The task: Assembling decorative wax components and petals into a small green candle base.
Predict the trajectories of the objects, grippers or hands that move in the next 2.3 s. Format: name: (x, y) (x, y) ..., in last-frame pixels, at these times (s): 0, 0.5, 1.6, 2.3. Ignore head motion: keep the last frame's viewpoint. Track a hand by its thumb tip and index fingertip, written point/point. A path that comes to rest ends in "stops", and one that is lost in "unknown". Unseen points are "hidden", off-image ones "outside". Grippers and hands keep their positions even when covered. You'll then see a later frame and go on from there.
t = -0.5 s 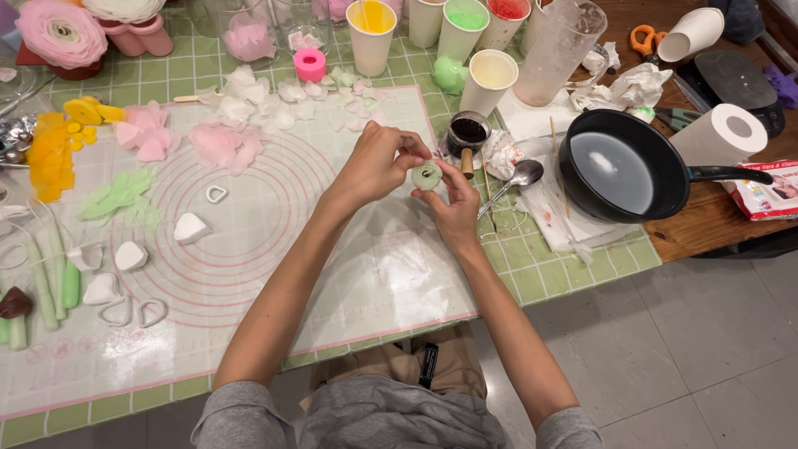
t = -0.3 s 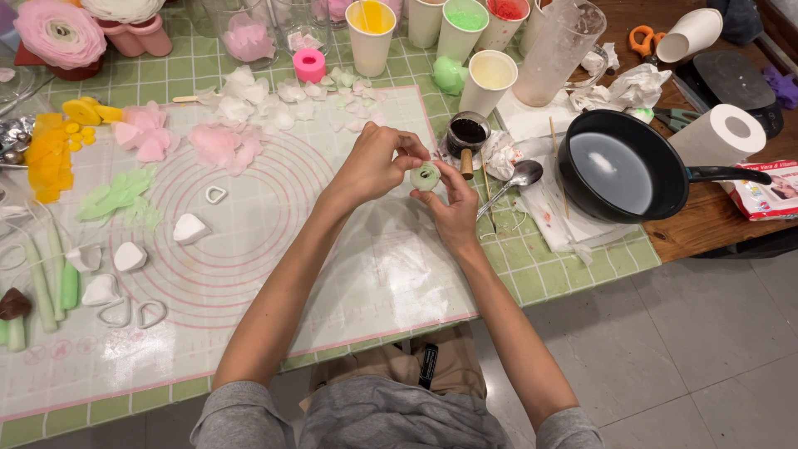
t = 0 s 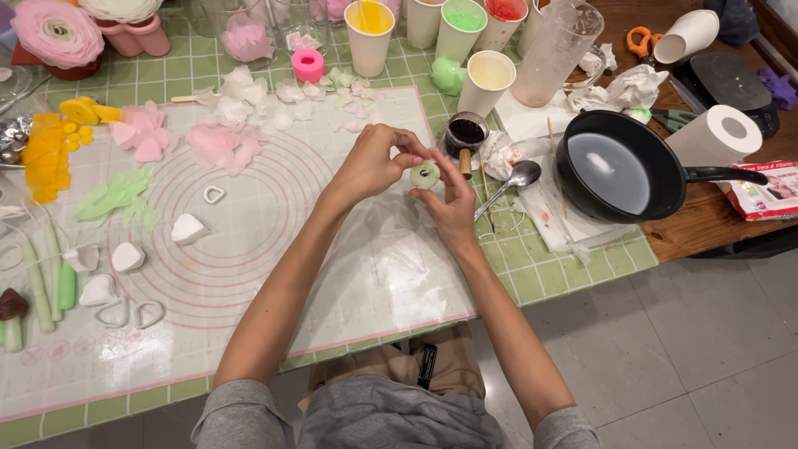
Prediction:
left hand: (417, 160)/(423, 154) (420, 162)/(424, 156) (412, 157)/(428, 152) (439, 190)/(448, 153)
right hand: (412, 190)/(431, 150) (416, 189)/(431, 158) (415, 186)/(431, 159) (430, 181)/(449, 153)

